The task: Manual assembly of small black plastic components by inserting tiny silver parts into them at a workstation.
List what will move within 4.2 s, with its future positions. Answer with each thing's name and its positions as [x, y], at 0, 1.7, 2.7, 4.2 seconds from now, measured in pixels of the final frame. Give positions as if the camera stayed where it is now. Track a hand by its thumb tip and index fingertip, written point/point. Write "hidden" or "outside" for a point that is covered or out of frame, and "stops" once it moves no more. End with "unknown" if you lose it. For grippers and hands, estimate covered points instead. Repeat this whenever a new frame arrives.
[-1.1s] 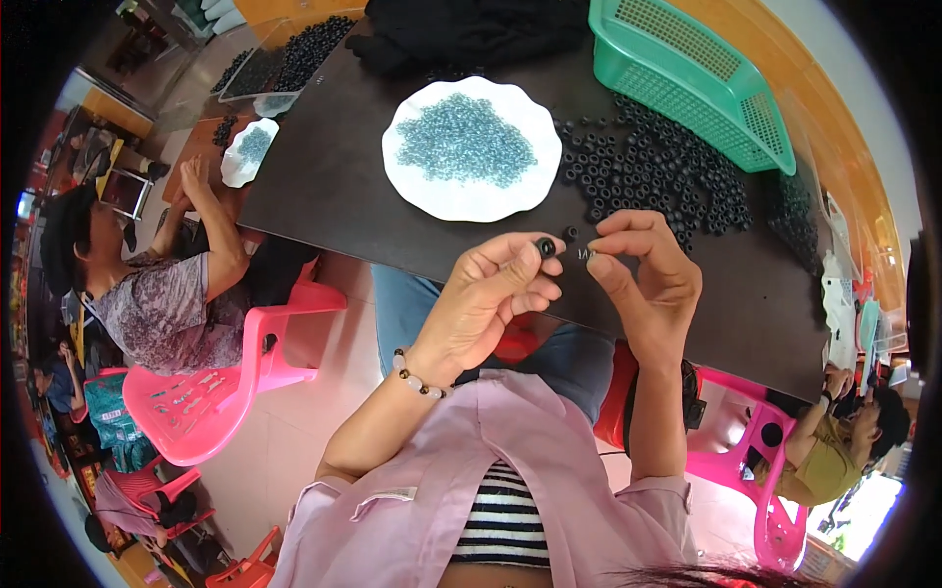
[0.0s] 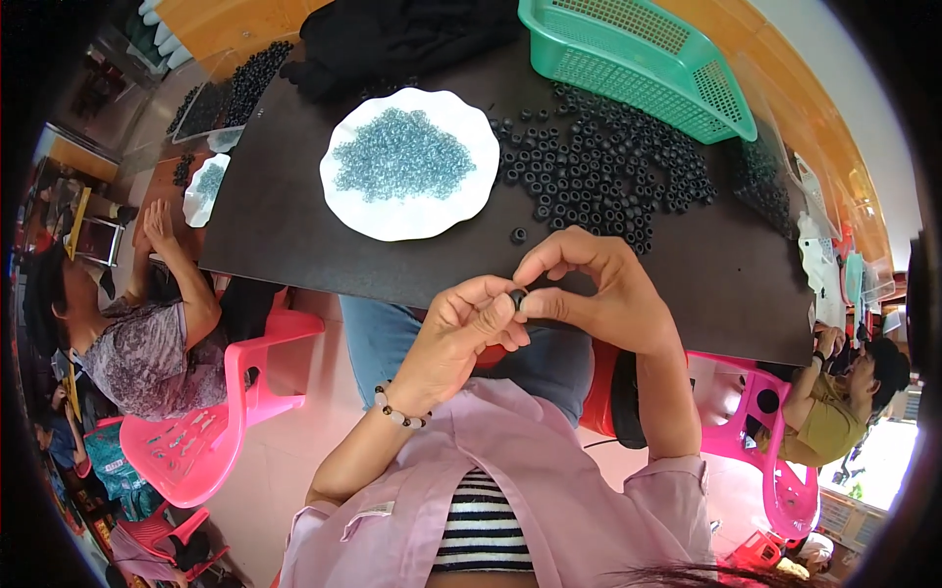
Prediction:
tiny silver insert: hidden [505, 292] [530, 300] hidden
small black plastic cap: hidden hidden [599, 276] [542, 312]
left hand: [508, 303]/[526, 299] [489, 286]/[509, 300] [510, 295]/[529, 305] [516, 308]/[530, 304]
right hand: [530, 305]/[530, 281] [653, 155]/[650, 149] [608, 274]/[598, 269] [546, 307]/[553, 305]

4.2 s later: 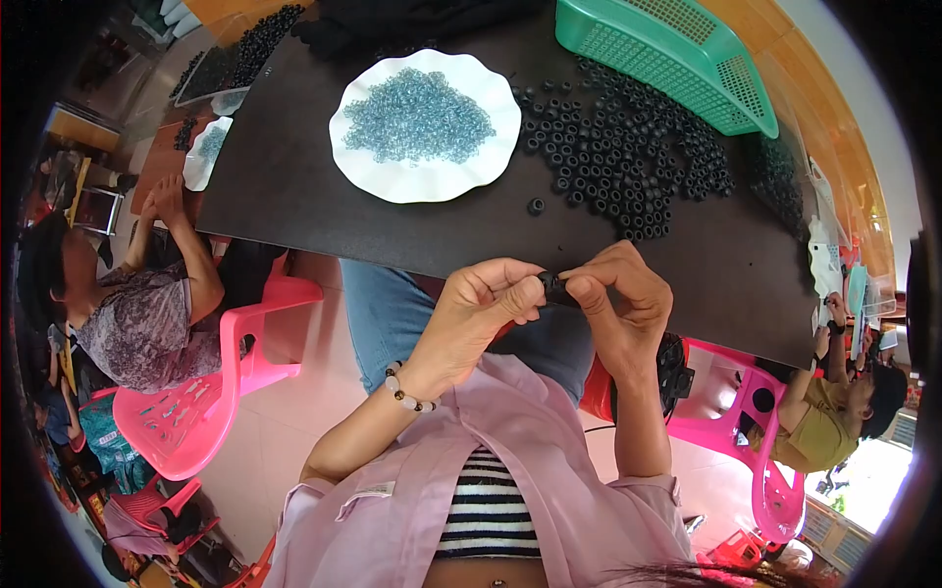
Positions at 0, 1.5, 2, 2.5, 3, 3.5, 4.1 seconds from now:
black plastic ring housing: [546, 285] [559, 313] [575, 363] [569, 325] [562, 291] [567, 297] [766, 169]
small black plastic cap: [561, 288] [565, 313] [581, 363] [575, 325] [568, 291] [570, 298] hidden
left hand: [534, 282]/[547, 279] [551, 308]/[557, 312] [564, 358]/[560, 365] [553, 321]/[551, 326] [547, 291]/[552, 286] [551, 300]/[559, 295] [504, 247]/[527, 268]
right hand: [566, 283]/[571, 281] [588, 326]/[542, 297] [592, 382]/[554, 338] [576, 331]/[540, 312] [591, 334]/[552, 265] [569, 323]/[560, 278] [776, 178]/[776, 161]

